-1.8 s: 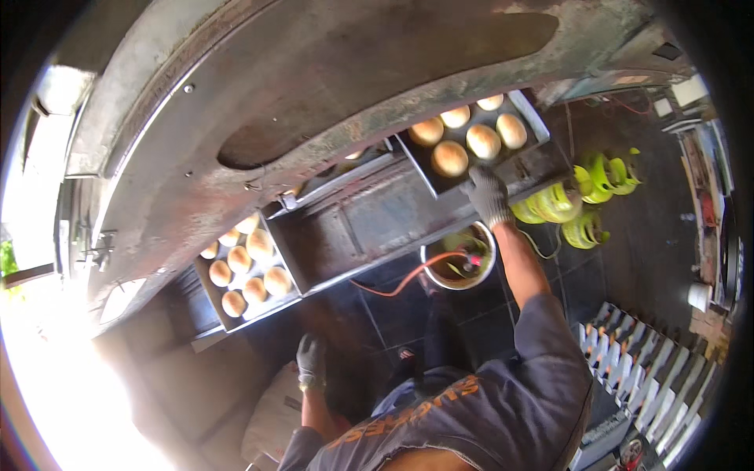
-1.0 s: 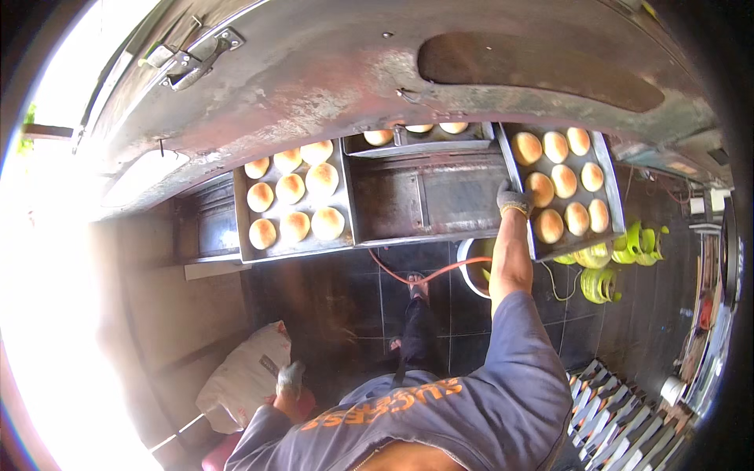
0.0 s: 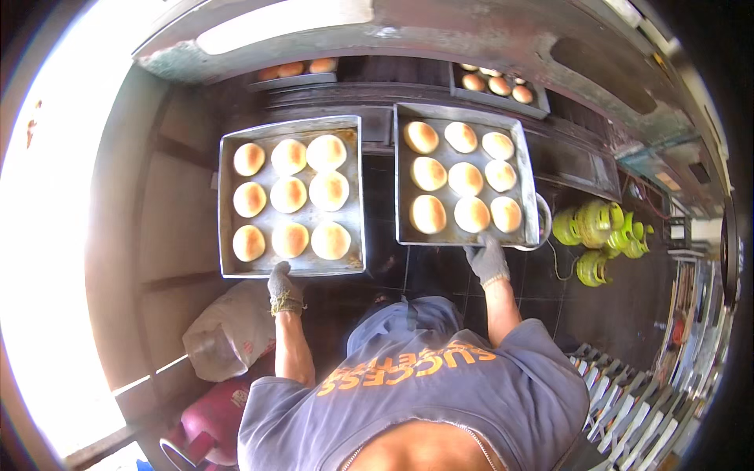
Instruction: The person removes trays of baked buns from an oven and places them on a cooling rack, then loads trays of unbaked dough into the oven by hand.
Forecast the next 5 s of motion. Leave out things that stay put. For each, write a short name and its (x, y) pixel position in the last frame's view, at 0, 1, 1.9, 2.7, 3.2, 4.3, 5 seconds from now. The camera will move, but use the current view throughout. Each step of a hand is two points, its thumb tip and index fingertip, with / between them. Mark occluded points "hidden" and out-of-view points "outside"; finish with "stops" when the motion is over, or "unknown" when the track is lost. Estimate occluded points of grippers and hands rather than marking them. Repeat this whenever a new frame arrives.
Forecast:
metal tray of nine baked buns: (464, 177) (385, 80) (379, 74) stops
metal tray of nine baked buns: (290, 194) (242, 210) (541, 203) (575, 126) (573, 110) stops
metal tray of nine baked buns: (498, 87) (498, 87) (498, 87) (498, 87) (498, 87) (497, 95) (481, 95)
left hand: (285, 263)/(292, 258) (276, 295)/(277, 289) (437, 215)/(448, 215) (569, 138)/(565, 138) (469, 329)/(466, 332) (418, 330)/(418, 330) (358, 381)/(365, 380)
right hand: (478, 233)/(476, 236) (387, 97)/(383, 104) (581, 255)/(578, 252) (607, 173)/(604, 165) (547, 161)/(542, 150) (490, 121)/(495, 105) (446, 284)/(449, 277)

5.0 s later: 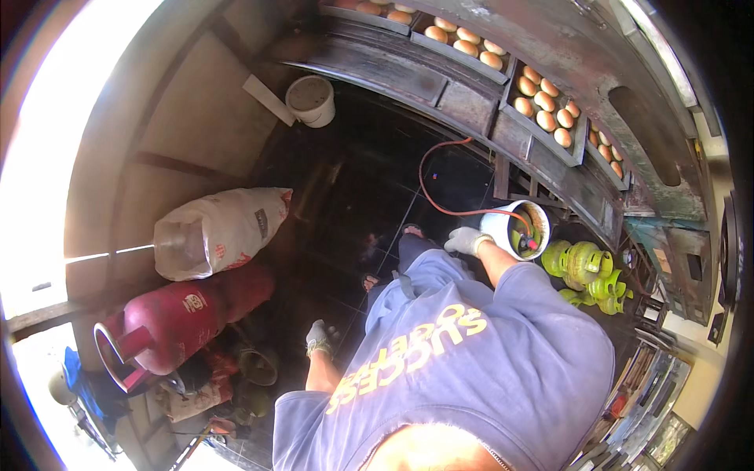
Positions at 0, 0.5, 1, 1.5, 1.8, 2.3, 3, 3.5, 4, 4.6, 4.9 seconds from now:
metal tray of nine baked buns: (377, 11) (377, 11) (344, 21) (292, 64) (311, 44) (352, 25) (358, 19) stops
left hand: (322, 320)/(329, 322) (279, 231)/(281, 234) (278, 90)/(281, 94) (255, 92)/(261, 95) (266, 62)/(273, 65) (249, 132)/(248, 140) (250, 201)/(250, 196) (271, 294)/(269, 285) (334, 238)/(334, 240) (340, 252)/(339, 255) (366, 227)/(357, 230)
right hand: (450, 246)/(453, 242) (368, 75)/(376, 70) (340, 45)/(344, 45) (334, 89)/(336, 89) (319, 92)/(322, 87) (348, 42)/(365, 35) (355, 200)/(360, 200) (405, 255)/(411, 256) (450, 119)/(452, 119) (450, 73)/(461, 71) (453, 89)/(454, 79)

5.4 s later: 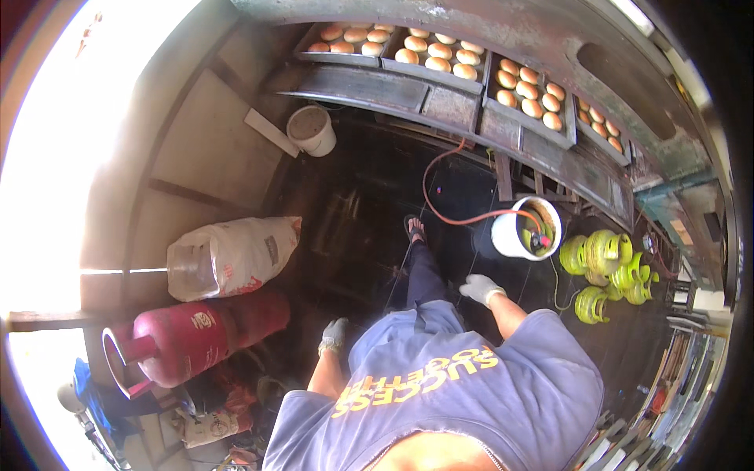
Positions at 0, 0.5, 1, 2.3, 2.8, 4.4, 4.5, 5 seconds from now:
metal tray of nine baked buns: (530, 94) (530, 94) (530, 94) (557, 110) (569, 99) hidden hidden hidden
wide metal oven door with two windows: (530, 24) (530, 24) (530, 24) (530, 24) (521, 19) (450, 70) stops
metal tray of nine baked buns: hidden hidden hidden hidden hidden (455, 8) (455, 8) (481, 22)
left hand: (347, 318)/(345, 318) (345, 329)/(343, 327) (388, 283)/(388, 283) (392, 324)/(383, 320) (417, 254)/(412, 255) (310, 303)/(310, 305) (300, 262)/(298, 268) (275, 245)/(273, 243)
right hand: (467, 292)/(471, 288) (476, 323)/(480, 324) (521, 180)/(522, 176) (549, 136)/(548, 133) outside (508, 125)/(515, 116) (459, 54)/(465, 47) (405, 6)/outside

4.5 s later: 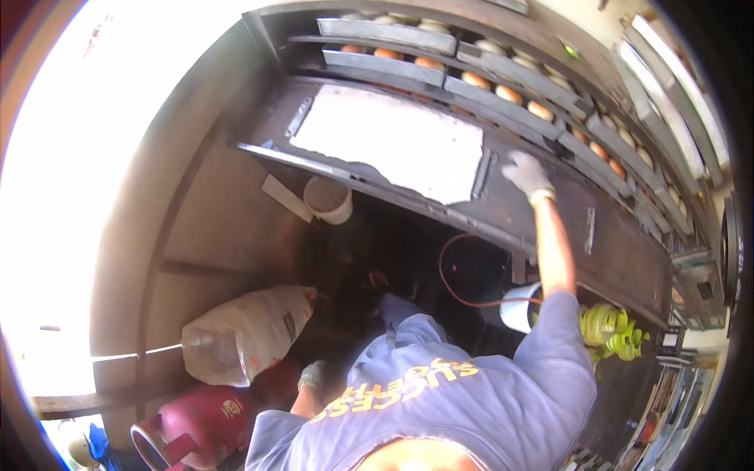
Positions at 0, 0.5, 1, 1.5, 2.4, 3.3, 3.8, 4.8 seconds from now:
metal tray of nine baked buns: (386, 61) (390, 60) (349, 81) (357, 113) (345, 103) stops
metal tray of nine baked buns: (504, 100) (522, 112) (501, 123) (510, 170) (487, 151) stops
metal tray of nine baked buns: (596, 155) (596, 155) (596, 155) (596, 155) (590, 165) (594, 215) stops
metal tray of nine baked buns: (650, 212) hidden hidden hidden (658, 222) (655, 272) (653, 265) (653, 265)
green-handled metal scraper: (569, 49) (569, 49) (569, 49) (569, 49) (569, 49) (569, 49) (569, 49) (385, 128)
left hand: (327, 366)/(323, 368) (303, 355)/(299, 349) (278, 322)/(279, 321) (278, 355)/(278, 354) (406, 358)/(399, 355) (414, 425)/(409, 422) (441, 400)/(434, 397) (309, 362)/(311, 363)
right hand: (506, 168)/(511, 155) (444, 84)/(459, 73) (409, 129)/(425, 128) (400, 189)/(415, 181) (619, 185)/(626, 175) (615, 288)/(622, 285) (630, 226)/(631, 214) (408, 133)/(387, 125)

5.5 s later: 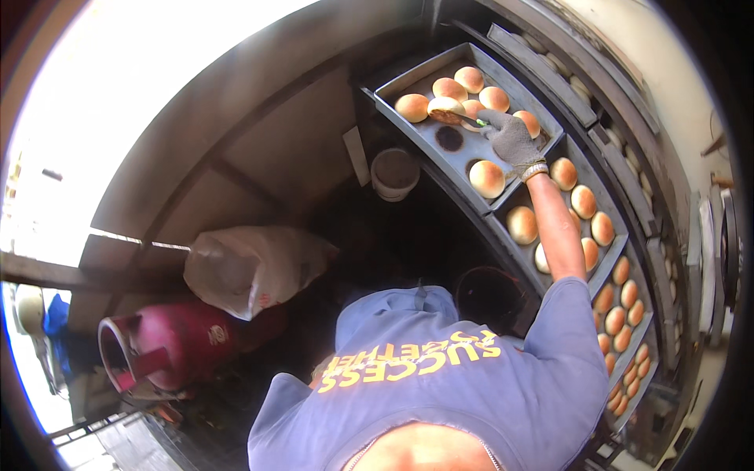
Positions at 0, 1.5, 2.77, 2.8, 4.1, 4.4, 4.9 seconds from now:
green-handled metal scraper: (462, 118) (588, 223) (612, 331) (614, 334) (630, 377) (637, 377) (636, 345)
left hand: (332, 348)/(328, 350) (402, 331)/(396, 326) (585, 348)/(577, 332) (585, 348)/(577, 331) (596, 404)/(607, 392) (587, 418)/(603, 402) (546, 381)/(556, 364)
right hand: (483, 127)/(478, 117) (598, 239)/(596, 229) (623, 341)/(621, 337) (624, 346)/(623, 341) (636, 383)/(635, 382) (640, 387)/(640, 384) (640, 355)/(645, 347)

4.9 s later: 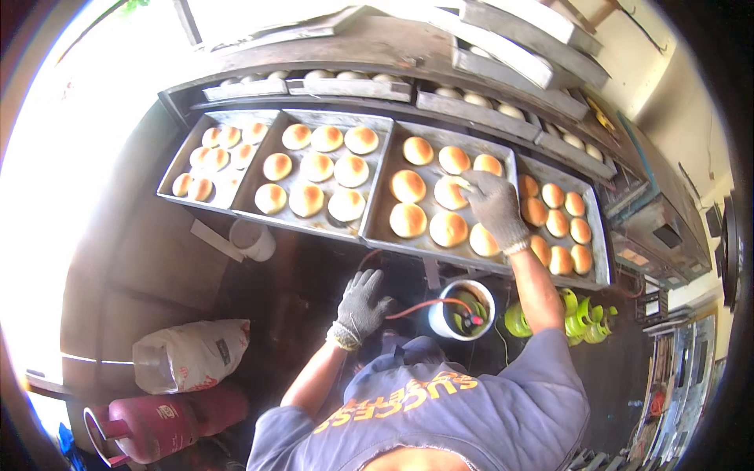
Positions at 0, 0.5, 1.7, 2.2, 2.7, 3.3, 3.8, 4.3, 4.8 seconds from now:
metal tray of nine baked buns: (449, 192) (449, 192) (465, 266) (569, 345) (607, 404) hidden hidden hidden hidden
metal tray of nine baked buns: (558, 225) (558, 225) (568, 324) hidden hidden hidden hidden hidden hidden
green-handled metal scraper: (463, 186) (367, 50) hidden hidden hidden hidden hidden hidden hidden
left hand: (388, 301)/(380, 278) (327, 280)/(323, 260) (417, 314)/(424, 311) (499, 379)/(509, 376) (561, 431)/(564, 423) unknown
right hand: (469, 186)/(467, 174) (362, 70)/(365, 61) (541, 374)/(551, 368) unknown

